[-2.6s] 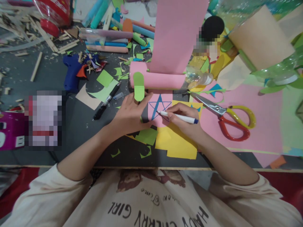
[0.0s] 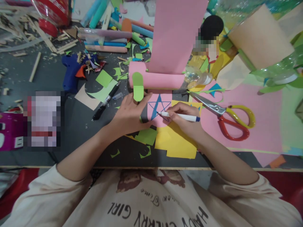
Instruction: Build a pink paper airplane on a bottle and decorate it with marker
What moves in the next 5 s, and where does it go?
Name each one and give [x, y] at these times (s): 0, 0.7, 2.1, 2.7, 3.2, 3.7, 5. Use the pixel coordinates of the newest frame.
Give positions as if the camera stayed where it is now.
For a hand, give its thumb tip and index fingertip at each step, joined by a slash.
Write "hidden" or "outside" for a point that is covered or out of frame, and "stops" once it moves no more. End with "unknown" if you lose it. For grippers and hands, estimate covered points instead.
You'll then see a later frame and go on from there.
white marker with blue end: [179, 116] [179, 116] [186, 107] [180, 107] stops
right hand: [164, 112]/[167, 118] [165, 112]/[168, 118] [178, 100]/[175, 107] [167, 106]/[169, 105] [167, 106]/[169, 106] [167, 108]/[168, 109] [169, 105]/[169, 106]

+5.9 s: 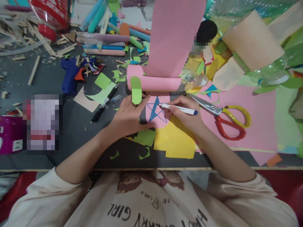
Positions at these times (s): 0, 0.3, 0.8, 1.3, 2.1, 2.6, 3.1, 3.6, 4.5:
white marker with blue end: [178, 108] [179, 109] [180, 108] [180, 108] [185, 107] [178, 110] [177, 114] stops
right hand: [168, 107]/[168, 108] [168, 107]/[168, 108] [169, 107]/[169, 108] [169, 106]/[170, 109] [172, 102]/[174, 105] [166, 107]/[168, 110] [163, 113]/[166, 116] stops

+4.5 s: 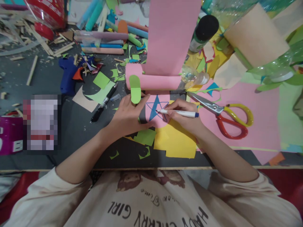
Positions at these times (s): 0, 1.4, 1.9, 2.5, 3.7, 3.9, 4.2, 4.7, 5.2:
right hand: [164, 111]/[167, 115] [164, 109]/[169, 114] [163, 108]/[168, 112] [164, 109]/[168, 113] [166, 105]/[169, 108] [165, 106]/[168, 108] [165, 106]/[168, 109] [165, 106]/[169, 110] [164, 108]/[168, 114]

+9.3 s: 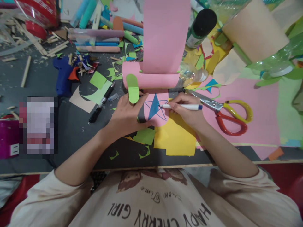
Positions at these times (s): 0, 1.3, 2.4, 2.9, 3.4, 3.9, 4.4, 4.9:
right hand: [167, 104]/[170, 109] [169, 106]/[172, 111] [165, 105]/[168, 112] [162, 108]/[168, 116] [163, 107]/[169, 114] [165, 106]/[171, 114] [168, 105]/[174, 111] [166, 107]/[172, 113]

